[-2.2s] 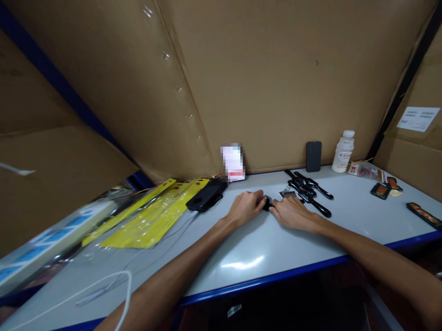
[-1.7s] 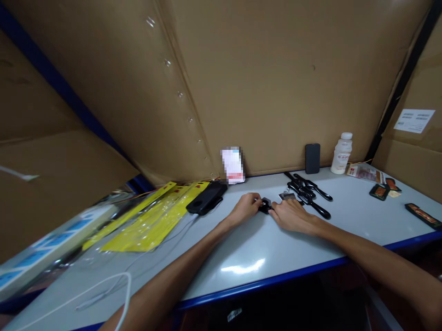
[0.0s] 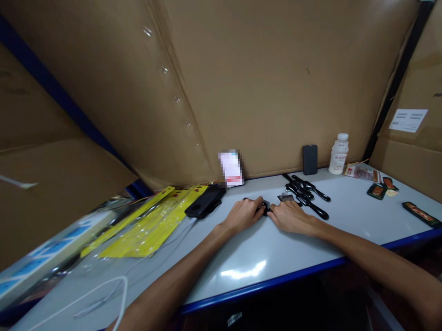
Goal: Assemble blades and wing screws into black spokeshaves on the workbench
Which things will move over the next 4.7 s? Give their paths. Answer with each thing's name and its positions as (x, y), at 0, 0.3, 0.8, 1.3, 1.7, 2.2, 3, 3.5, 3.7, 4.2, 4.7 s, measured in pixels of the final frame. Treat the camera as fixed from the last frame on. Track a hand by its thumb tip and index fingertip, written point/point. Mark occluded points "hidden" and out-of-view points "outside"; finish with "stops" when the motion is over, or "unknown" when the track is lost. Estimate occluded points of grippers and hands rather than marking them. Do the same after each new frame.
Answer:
black spokeshave: (266, 206) (267, 207) (267, 206) (266, 205) (266, 205) (265, 205) (279, 185) (274, 194) (269, 188) (264, 186) (263, 186)
left hand: (263, 207)/(260, 208) (261, 206)/(259, 209) (262, 206)/(260, 207) (261, 205)/(259, 206) (260, 205)/(259, 206) (255, 207)/(255, 207) (259, 211)/(269, 205) stops
right hand: (269, 212)/(274, 212) (268, 215)/(273, 212) (269, 213)/(275, 213) (270, 213)/(275, 212) (270, 213)/(275, 212) (271, 211)/(275, 210) (284, 188)/(288, 194) (280, 192)/(288, 196) (276, 187)/(283, 188) (275, 185)/(277, 179) (295, 176)/(297, 180)

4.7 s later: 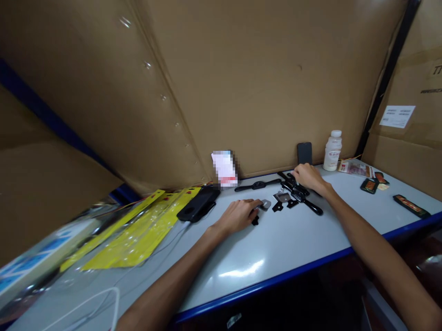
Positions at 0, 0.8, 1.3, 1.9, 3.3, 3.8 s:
black spokeshave: (310, 186) (313, 187) (304, 177) (265, 194) (269, 212) (272, 213)
silver steel blade: (266, 204) (266, 206) (260, 206) (253, 205) (266, 205) (270, 209)
left hand: (257, 211)/(264, 206) (259, 207)/(263, 199) (261, 214)/(271, 206) (254, 209)/(251, 204) (265, 205)/(266, 204) (266, 207)/(271, 208)
right hand: (291, 176)/(294, 179) (308, 191)/(310, 187) (308, 187)/(310, 187) (270, 205)/(274, 208) (277, 217)/(283, 218) (273, 213)/(281, 218)

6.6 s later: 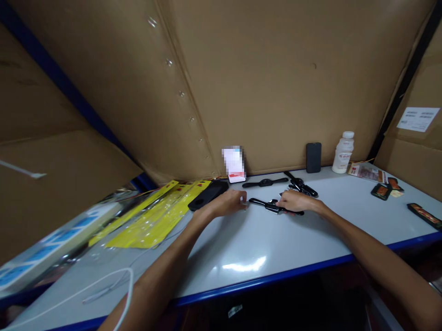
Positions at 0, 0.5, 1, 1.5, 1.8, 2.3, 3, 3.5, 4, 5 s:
small metal wing screw: (244, 202) (259, 200) (272, 202) hidden hidden hidden hidden (272, 200) stops
left hand: (244, 206)/(244, 205) (261, 199)/(258, 202) (272, 202)/(272, 205) (268, 205)/(271, 206) (271, 204)/(273, 206) (272, 204)/(275, 208) (274, 205)/(277, 208) (270, 204)/(274, 198) (271, 204)/(274, 206) (270, 202)/(274, 205)
right hand: (277, 205)/(285, 214) (276, 206)/(285, 214) (276, 206)/(285, 214) (276, 207)/(285, 214) (276, 207)/(285, 214) (281, 216)/(287, 214) stops

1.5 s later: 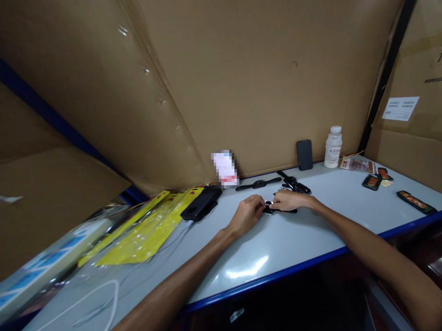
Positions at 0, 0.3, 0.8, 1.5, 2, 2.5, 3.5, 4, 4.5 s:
left hand: (262, 206)/(265, 207) (265, 205)/(267, 207) (266, 205)/(269, 208) (268, 205)/(271, 209) (264, 205)/(267, 199) (265, 205)/(268, 207) (263, 203)/(268, 206) (268, 205)/(270, 201) (263, 204)/(269, 206)
right hand: (270, 208)/(280, 214) (270, 208)/(280, 213) (276, 216)/(281, 213) stops

